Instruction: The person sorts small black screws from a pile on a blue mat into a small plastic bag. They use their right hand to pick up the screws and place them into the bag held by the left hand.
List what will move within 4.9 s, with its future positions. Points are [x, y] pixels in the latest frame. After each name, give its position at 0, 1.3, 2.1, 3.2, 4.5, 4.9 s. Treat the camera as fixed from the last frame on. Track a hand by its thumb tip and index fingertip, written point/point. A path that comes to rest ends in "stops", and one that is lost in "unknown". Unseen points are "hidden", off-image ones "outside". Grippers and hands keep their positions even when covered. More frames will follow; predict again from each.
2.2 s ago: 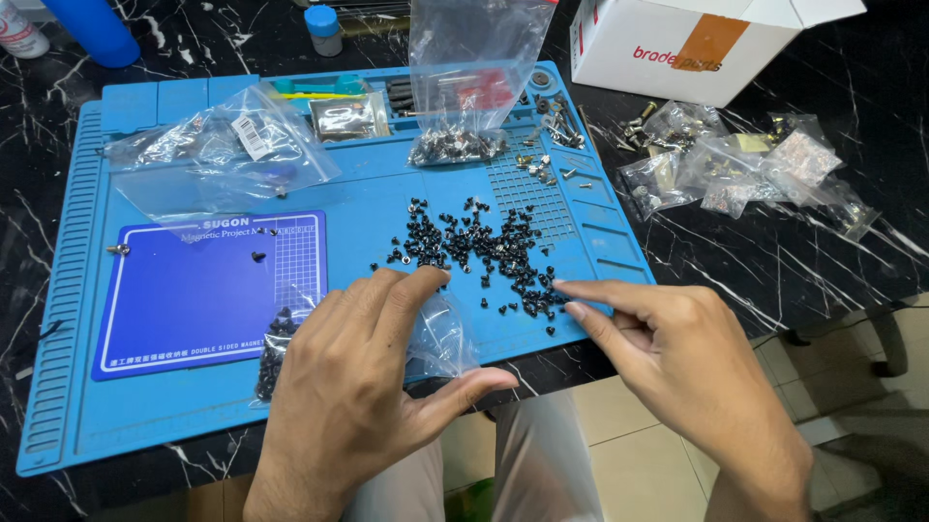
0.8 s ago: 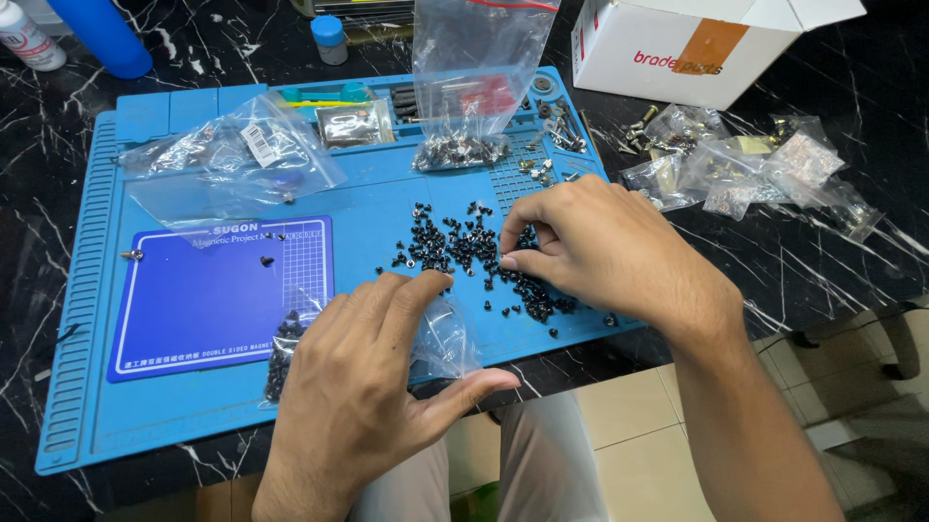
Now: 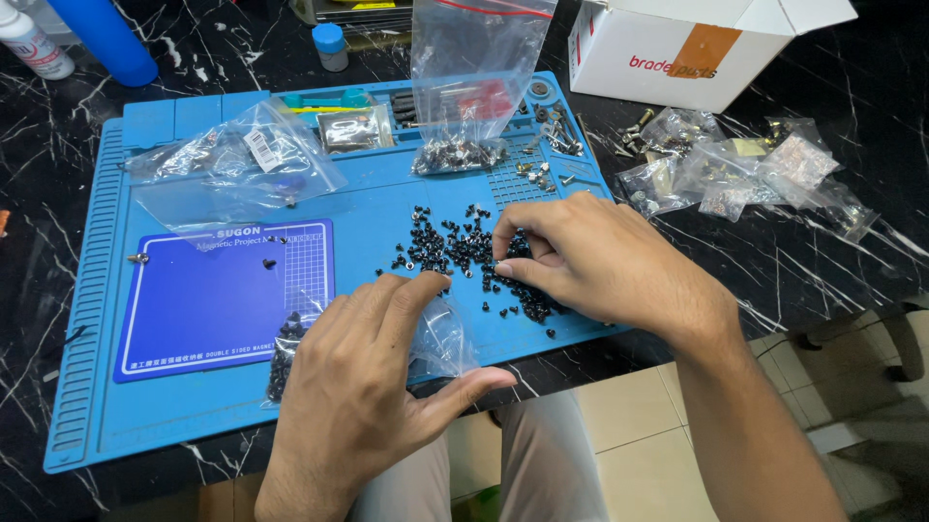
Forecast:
small clear zip bag of black screws: [421, 342] [415, 343] [383, 322] [272, 279] [323, 302] [339, 305]
left hand: [512, 380]/[444, 284] [513, 390]/[432, 276] [467, 326]/[381, 262] [345, 247]/[274, 211] [390, 290]/[352, 258] [398, 300]/[358, 259]
right hand: [503, 274]/[509, 267] [451, 336]/[442, 328] [492, 227]/[489, 223] [454, 235]/[452, 228] [476, 253]/[481, 252] [473, 258]/[482, 256]

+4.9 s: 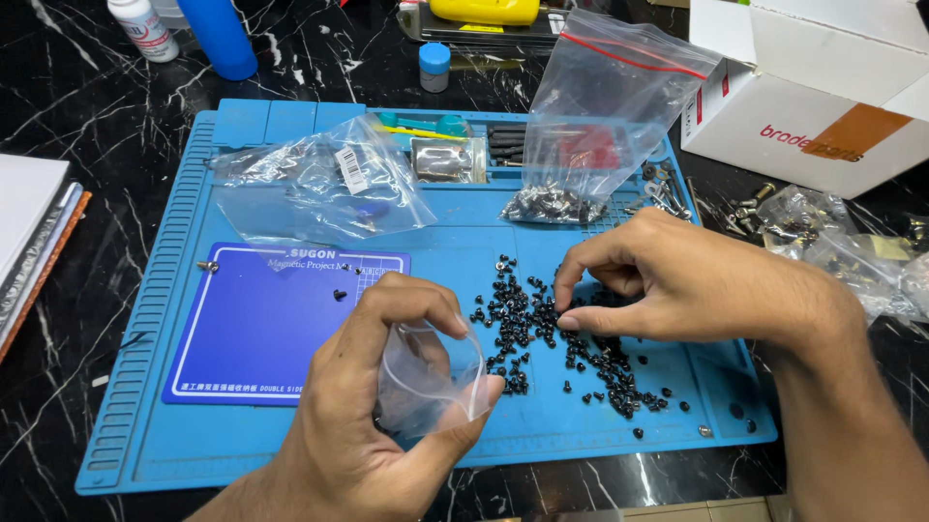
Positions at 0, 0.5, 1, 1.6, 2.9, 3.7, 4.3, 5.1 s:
small clear zip bag of black screws: [428, 383] [426, 383] [426, 382] [432, 383] [452, 376] [456, 390] [453, 382] [452, 377]
left hand: [494, 386]/[458, 332] [490, 389]/[455, 333] [492, 385]/[457, 337] [509, 398]/[466, 336] [517, 410]/[482, 300] [518, 434]/[486, 310] [513, 422]/[484, 306] [512, 420]/[486, 311]
right hand: [561, 327]/[568, 324] [560, 329]/[563, 323] [557, 317]/[563, 319] [571, 300]/[562, 304] [582, 278]/[567, 260] [546, 294]/[531, 285] [547, 277]/[543, 274] [534, 297]/[526, 289]

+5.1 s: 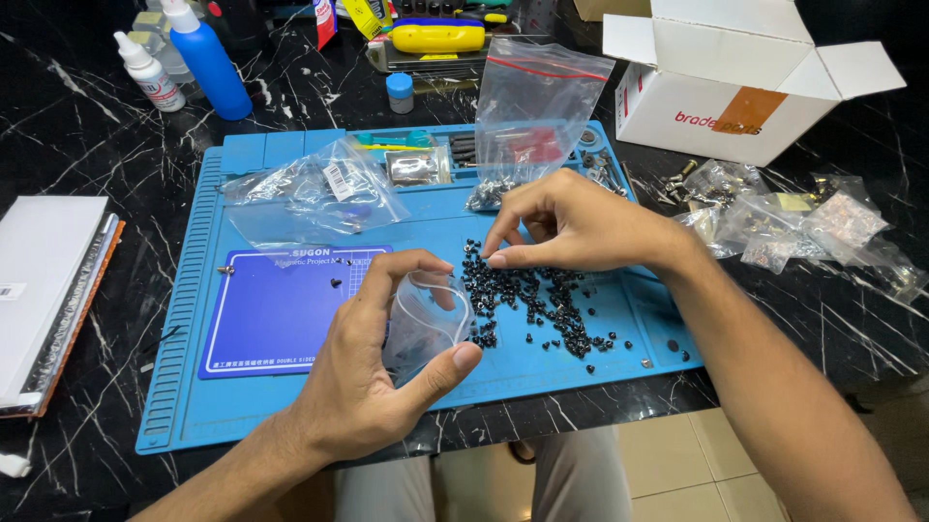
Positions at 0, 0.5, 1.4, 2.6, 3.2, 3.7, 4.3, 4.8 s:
small black screw: hidden hidden hidden hidden hidden hidden [517, 268] [541, 261]
right hand: [492, 268]/[486, 264] [515, 267]/[507, 270] [510, 263]/[511, 264] [505, 251]/[503, 240] [517, 286]/[522, 282] [506, 266]/[518, 269] [524, 282]/[523, 256] [543, 287]/[543, 246]

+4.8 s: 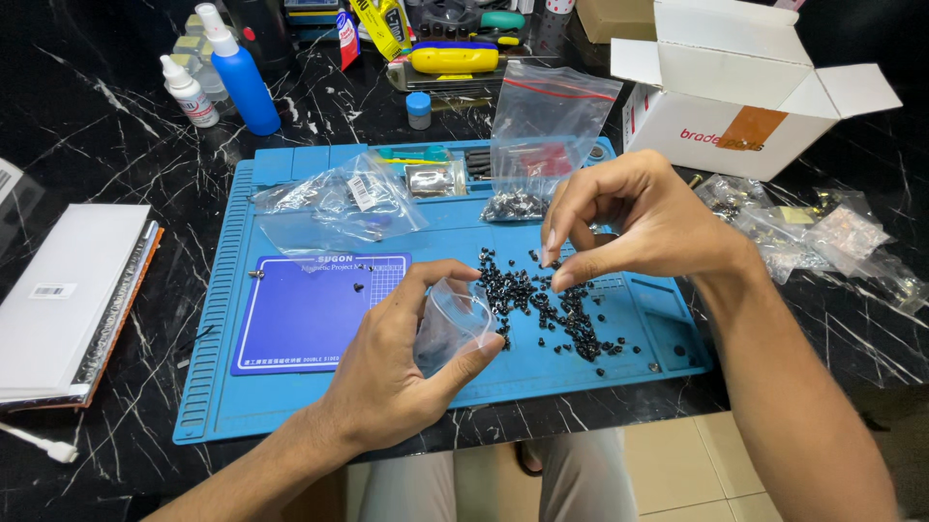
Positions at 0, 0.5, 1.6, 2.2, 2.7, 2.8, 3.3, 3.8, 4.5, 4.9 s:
right hand: [556, 289]/[556, 251] [553, 291]/[552, 254] [555, 293]/[551, 284] [547, 276]/[550, 280] [551, 298]/[552, 293] [551, 296]/[552, 293] [535, 267]/[542, 266] [475, 337]/[469, 327] [582, 303]/[578, 294] [572, 316]/[565, 303]

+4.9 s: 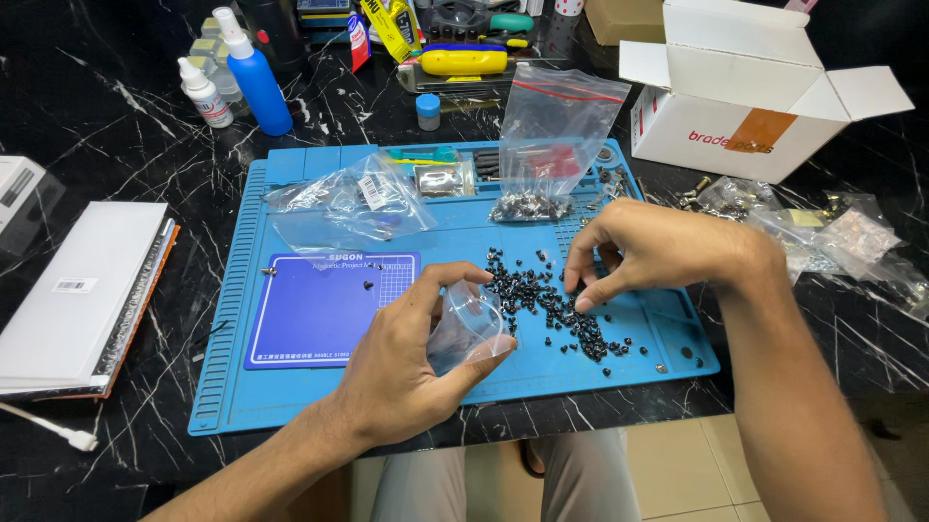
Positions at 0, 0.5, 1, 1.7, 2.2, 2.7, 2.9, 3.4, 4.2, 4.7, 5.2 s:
small black screw: hidden [560, 281] [582, 235] [570, 259] [573, 271] [562, 276] [551, 274] hidden hidden hidden hidden
right hand: [578, 317]/[572, 304] [559, 290]/[563, 289] [592, 232]/[585, 238] [578, 273]/[572, 250] [578, 291]/[576, 263] [561, 297]/[566, 271] [554, 293]/[543, 248] [544, 299]/[530, 232] [568, 270]/[562, 260] [585, 304]/[578, 298] [583, 307]/[584, 304]

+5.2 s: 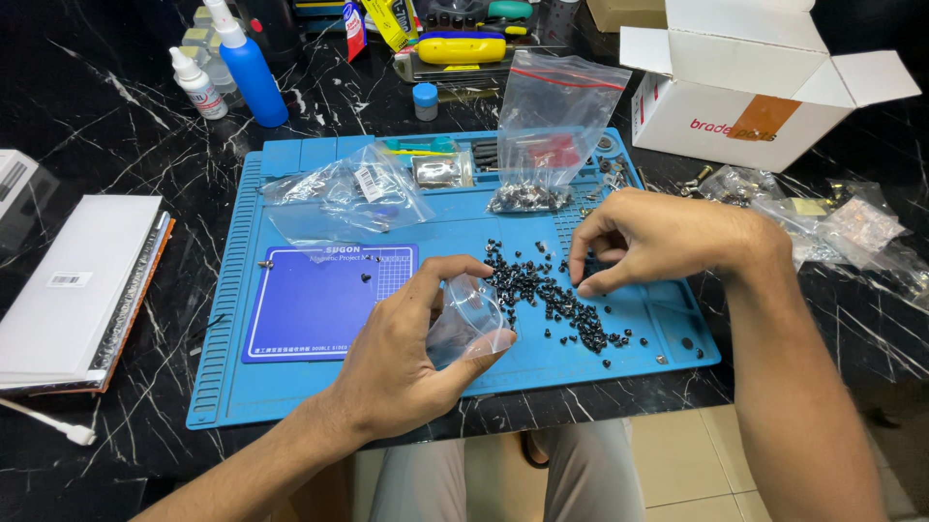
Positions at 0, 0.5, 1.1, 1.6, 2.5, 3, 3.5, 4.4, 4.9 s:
right hand: [584, 298]/[584, 295] [579, 279]/[584, 288] [575, 291]/[572, 286] [572, 263]/[580, 261] [554, 252]/[560, 259] [581, 278]/[578, 292] [594, 330]/[596, 330] [573, 323]/[568, 325] [571, 315]/[570, 323]

